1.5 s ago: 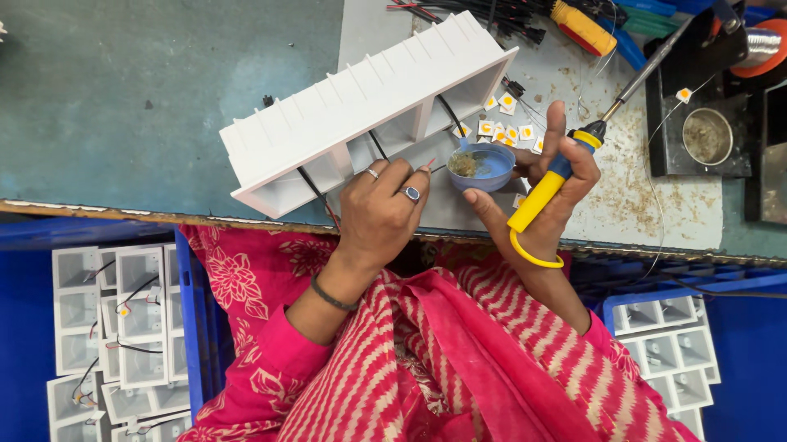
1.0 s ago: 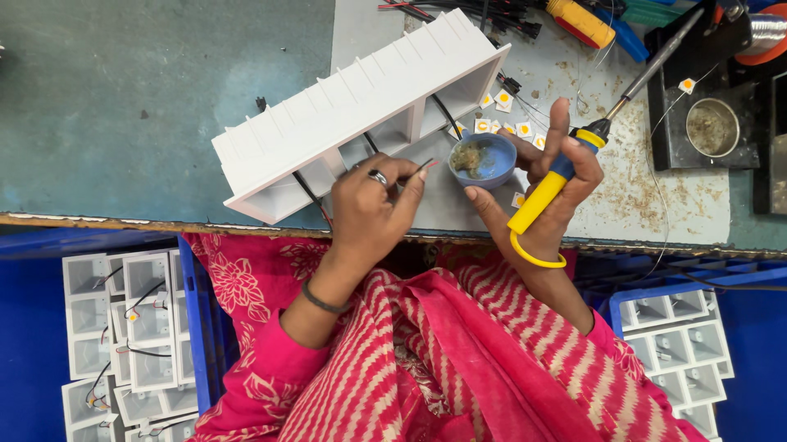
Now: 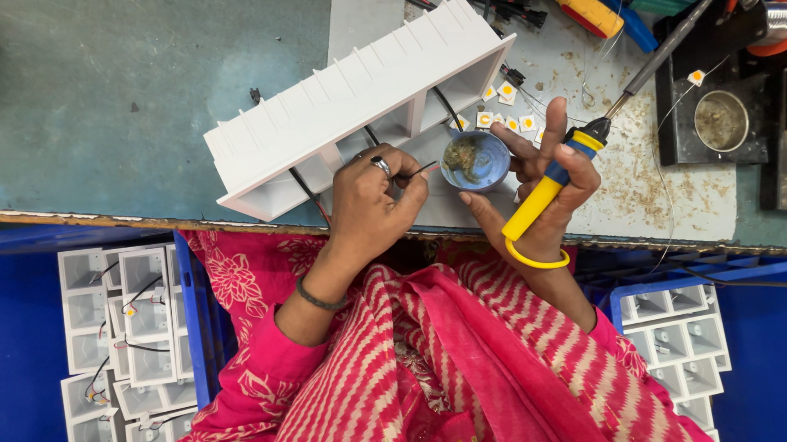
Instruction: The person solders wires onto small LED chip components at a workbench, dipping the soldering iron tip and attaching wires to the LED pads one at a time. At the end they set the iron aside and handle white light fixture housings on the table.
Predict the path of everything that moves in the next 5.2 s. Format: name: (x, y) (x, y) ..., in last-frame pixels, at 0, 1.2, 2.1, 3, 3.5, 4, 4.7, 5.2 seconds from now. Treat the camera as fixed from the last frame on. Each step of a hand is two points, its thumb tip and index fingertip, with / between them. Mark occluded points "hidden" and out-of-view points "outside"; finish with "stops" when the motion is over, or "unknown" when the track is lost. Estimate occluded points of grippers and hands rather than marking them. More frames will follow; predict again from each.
yellow and blue soldering iron: (583, 144) (578, 145) (710, 158) (508, 65) (504, 72) (500, 80) (460, 108) (454, 119)
small blue flux cup: (475, 161) (471, 165) (587, 147) hidden hidden (579, 167) stops
white three-compartment light housing: (360, 110) (360, 110) (360, 110) (345, 129) (333, 135) (320, 142) stops
black two-core lead wire: (375, 139) (374, 136) (373, 140) (364, 148) (358, 148) (356, 147) stops
left hand: (420, 176)/(412, 175) (421, 171)/(410, 172) (418, 175)/(410, 172) (408, 171)/(400, 165) (407, 165)/(396, 166) (400, 165)/(395, 160) (401, 165)/(392, 167) (400, 162)/(392, 169)
right hand: (462, 192)/(548, 155) (459, 196)/(539, 161) (559, 170)/(672, 151) (476, 85)/(504, 36) unknown

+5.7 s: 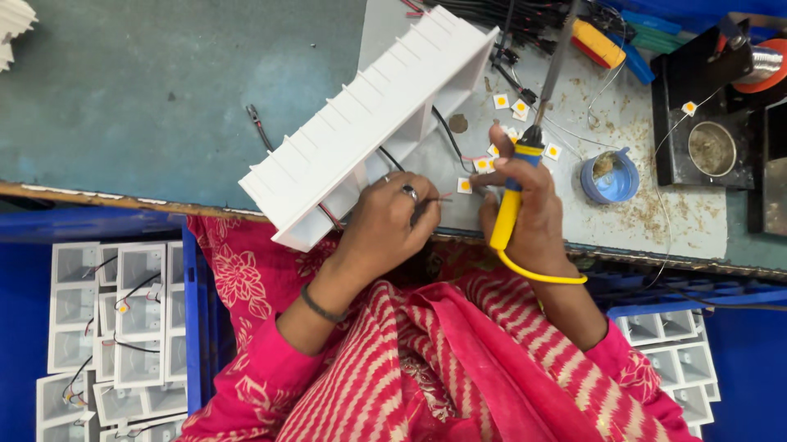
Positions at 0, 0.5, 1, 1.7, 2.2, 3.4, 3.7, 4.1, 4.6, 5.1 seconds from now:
yellow and blue soldering iron: (529, 153) (510, 160) (503, 169) (509, 164) (674, 212) (781, 227) (702, 235) (703, 234) (674, 227) (667, 222)
left hand: (434, 202)/(426, 200) (428, 210)/(423, 205) stops
right hand: (492, 197)/(505, 168) (456, 205)/(485, 174) (461, 205)/(482, 183) (460, 202)/(485, 176) (684, 253)/(693, 219) outside/(786, 226) (717, 229)/(722, 224) (710, 227)/(722, 223) (676, 223)/(692, 217) (671, 216)/(683, 211)

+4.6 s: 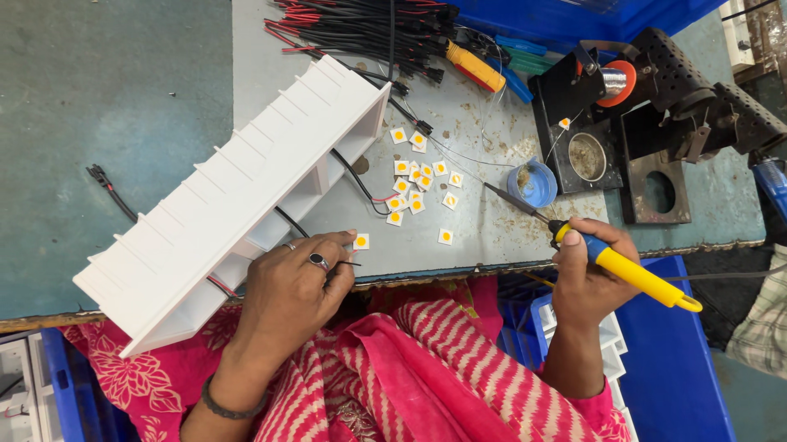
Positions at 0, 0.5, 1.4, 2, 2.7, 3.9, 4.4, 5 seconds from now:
yellow and blue soldering iron: (571, 236) (565, 232) (609, 229) (514, 265) (474, 270) (467, 273) (473, 275) (481, 271)
black two-core lead wire: (300, 230) (300, 228) (302, 227) (303, 226) (308, 225) (312, 221) stops
right hand: (572, 232)/(583, 225) (567, 227)/(576, 220) (625, 225)/(619, 221) (512, 260)/(521, 253) (463, 269)/(470, 254) (454, 271)/(462, 258) (454, 271)/(465, 260) (465, 265)/(477, 256)

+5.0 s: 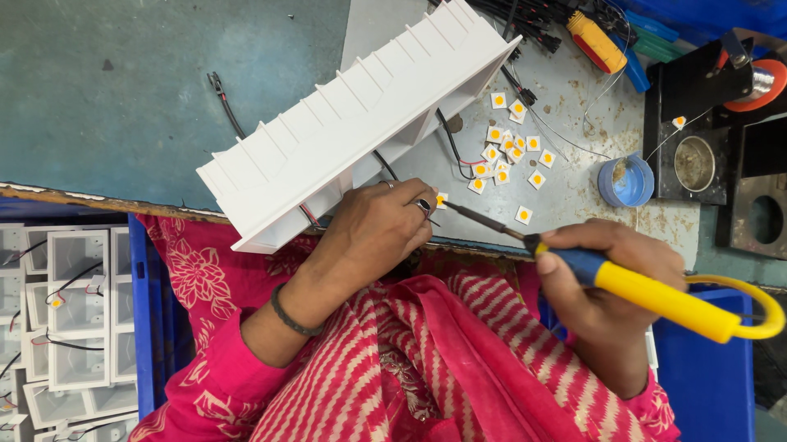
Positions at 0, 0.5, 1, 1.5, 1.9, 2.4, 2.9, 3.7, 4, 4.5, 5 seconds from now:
yellow and blue soldering iron: (558, 257) (535, 215) (515, 201) (507, 182) (506, 182) (504, 188) (658, 235) (666, 226) (672, 225) (670, 223) (671, 219)
black two-core lead wire: (391, 172) (388, 172) (390, 152) (393, 158) (395, 166) stops
white and yellow LED chip: (441, 199) (441, 199) (438, 215) (438, 210) stops
right hand: (543, 247)/(558, 241) (516, 243)/(527, 218) (460, 221)/(494, 215) (447, 210)/(487, 195) (445, 210)/(484, 195) (442, 210)/(482, 196) (662, 261)/(681, 229) (666, 221)/(677, 215) (671, 222)/(682, 218) stops

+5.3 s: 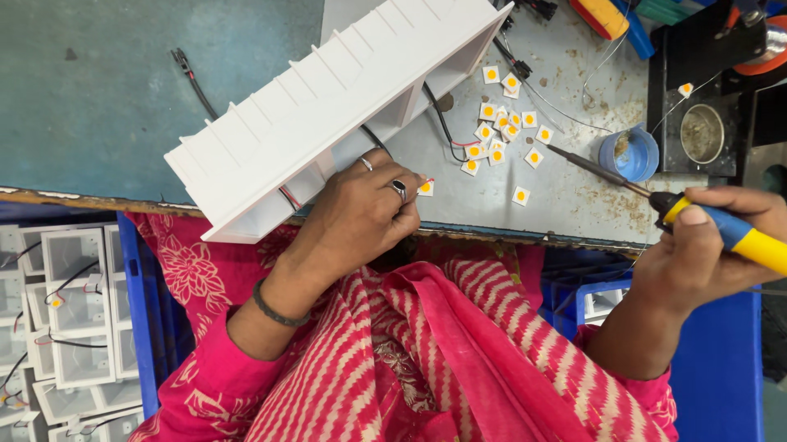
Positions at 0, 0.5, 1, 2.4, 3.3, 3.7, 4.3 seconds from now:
yellow and blue soldering iron: (689, 214) (585, 245) (545, 236) (547, 230) (599, 229) (668, 221) (578, 125)
black two-core lead wire: (378, 141) (378, 139) (379, 136) (382, 134) (380, 133) (393, 51) (393, 51)
black two-core lead wire: (291, 199) (291, 199) (291, 199) (291, 199) (291, 199) (287, 189) (282, 185)
left hand: (410, 203)/(409, 194) (411, 207)/(413, 190) (411, 208)/(420, 187) (411, 205)/(405, 204) (408, 206)/(396, 208) (325, 234)/(337, 204) (284, 234)/(296, 187)
right hand: (696, 212)/(704, 208) (575, 234)/(587, 226) (526, 229)/(538, 222) (530, 219)/(542, 212) (587, 220)/(596, 219) (694, 236)/(672, 228) (529, 158)/(563, 123)

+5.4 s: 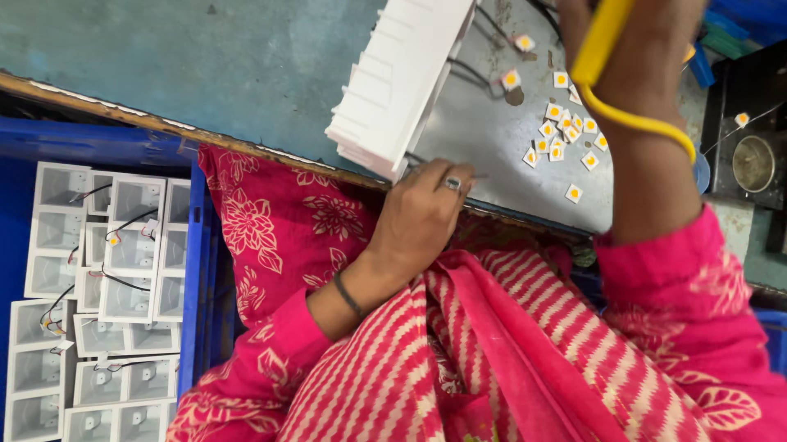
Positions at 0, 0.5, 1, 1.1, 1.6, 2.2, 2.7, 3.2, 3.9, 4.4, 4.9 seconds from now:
yellow and blue soldering iron: (605, 25) (767, 219) (761, 189) (756, 185) (761, 190) (574, 156) (575, 170) (570, 170) (589, 164) (578, 169) (590, 165)
small blue flux cup: (701, 172) (701, 172) (701, 172) (681, 175) (686, 173) (503, 154) (497, 151) (499, 151) (515, 147) (508, 149) (521, 149)
white three-compartment light housing: (403, 68) (397, 53) stops
black two-core lead wire: (418, 160) (409, 127) (409, 124) (407, 123) (414, 151) (420, 157) (415, 158) (407, 152) (405, 150) stops
left hand: (465, 182)/(469, 174) (475, 150)/(469, 146) (465, 157)/(462, 156) (465, 158)/(461, 154) (453, 168)/(450, 164) (454, 176)/(446, 177) (459, 172)/(446, 174) (458, 170)/(447, 174) (458, 169)/(455, 161) stops
right hand: (578, 11)/outside (665, 200)/(780, 198) (645, 202)/(754, 178) (642, 199)/(746, 177) (640, 192)/(752, 176) (480, 192)/(550, 162) (476, 196)/(553, 177) (473, 199)/(545, 179) (485, 194)/(570, 170) (480, 195)/(557, 174) (488, 192)/(574, 171)

